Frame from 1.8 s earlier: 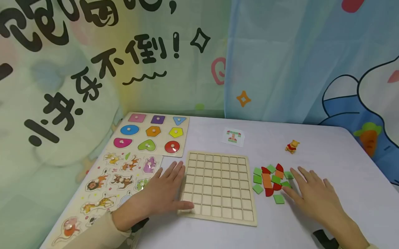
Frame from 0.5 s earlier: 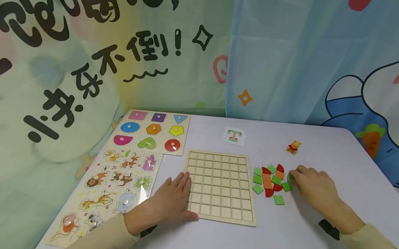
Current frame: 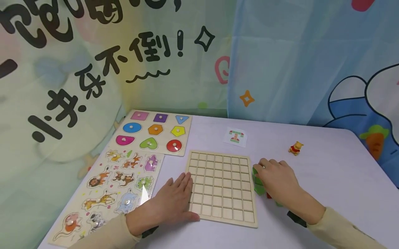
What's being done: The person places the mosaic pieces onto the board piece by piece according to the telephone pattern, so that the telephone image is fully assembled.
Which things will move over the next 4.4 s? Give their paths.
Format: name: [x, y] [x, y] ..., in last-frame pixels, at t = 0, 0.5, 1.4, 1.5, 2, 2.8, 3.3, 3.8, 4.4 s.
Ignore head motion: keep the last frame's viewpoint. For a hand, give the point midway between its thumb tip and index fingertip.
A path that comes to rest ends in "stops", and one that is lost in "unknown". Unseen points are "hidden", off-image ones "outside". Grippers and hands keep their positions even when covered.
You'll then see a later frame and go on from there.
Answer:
green square tile: [256, 171] [236, 173] stops
red quarter-circle tile: [282, 169] [282, 169] [282, 169] [282, 169] [282, 169] [282, 167] [281, 166] [254, 165] [238, 165]
right hand: [260, 173] [242, 174] [240, 175] [240, 174] [271, 166] [284, 172] [282, 170] [257, 168] [242, 168]

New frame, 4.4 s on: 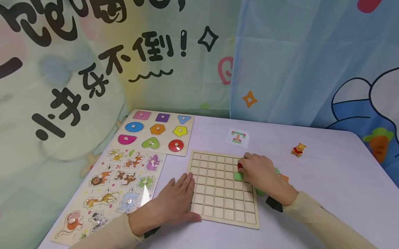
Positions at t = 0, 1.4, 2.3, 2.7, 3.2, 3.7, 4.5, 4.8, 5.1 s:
green square tile: [277, 171] [277, 171] [277, 171] [277, 171] [274, 171] [275, 171] [248, 164] [236, 164] [228, 165]
right hand: [244, 169] [239, 167] [284, 176] [285, 181] [277, 173] [275, 174] [251, 166] [238, 166] [232, 167]

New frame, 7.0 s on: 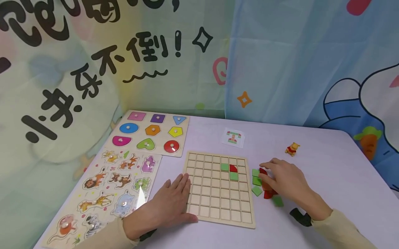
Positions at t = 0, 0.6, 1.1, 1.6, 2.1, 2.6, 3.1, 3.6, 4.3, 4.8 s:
green square tile: [256, 173] [256, 173] [256, 173] [256, 172] [254, 168] [233, 163] [218, 164] [216, 165] stops
right hand: [262, 171] [263, 172] [257, 172] [257, 172] [255, 169] [235, 164] [222, 165] [220, 167] [221, 166] [249, 166]

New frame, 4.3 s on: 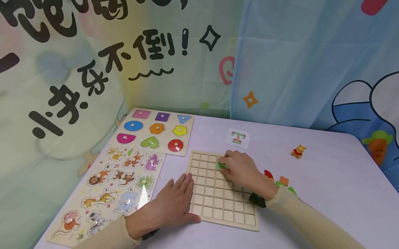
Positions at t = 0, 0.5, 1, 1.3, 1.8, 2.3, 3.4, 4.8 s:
green square tile: [261, 184] [261, 184] [261, 184] [260, 185] [261, 185] [253, 174] [212, 165] [212, 165]
right hand: [225, 167] [254, 168] [267, 181] [264, 184] [263, 185] [256, 175] [217, 167] [240, 163]

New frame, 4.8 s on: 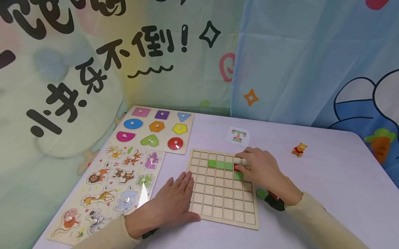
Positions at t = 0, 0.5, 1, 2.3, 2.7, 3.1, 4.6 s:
red quarter-circle tile: [266, 171] [266, 171] [266, 170] [262, 172] [256, 168] [225, 161] [203, 162]
right hand: [240, 161] [268, 170] [267, 171] [264, 173] [259, 169] [230, 163] [209, 164]

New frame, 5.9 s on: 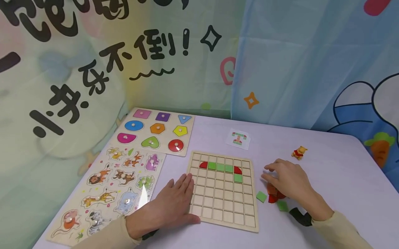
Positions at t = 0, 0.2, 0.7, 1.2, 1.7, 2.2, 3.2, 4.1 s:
green square tile: hidden hidden [280, 187] [281, 187] [281, 186] [248, 179] [201, 170] [202, 172]
right hand: [266, 173] [273, 176] [282, 186] [280, 187] [278, 188] [249, 180] [206, 172] [207, 174]

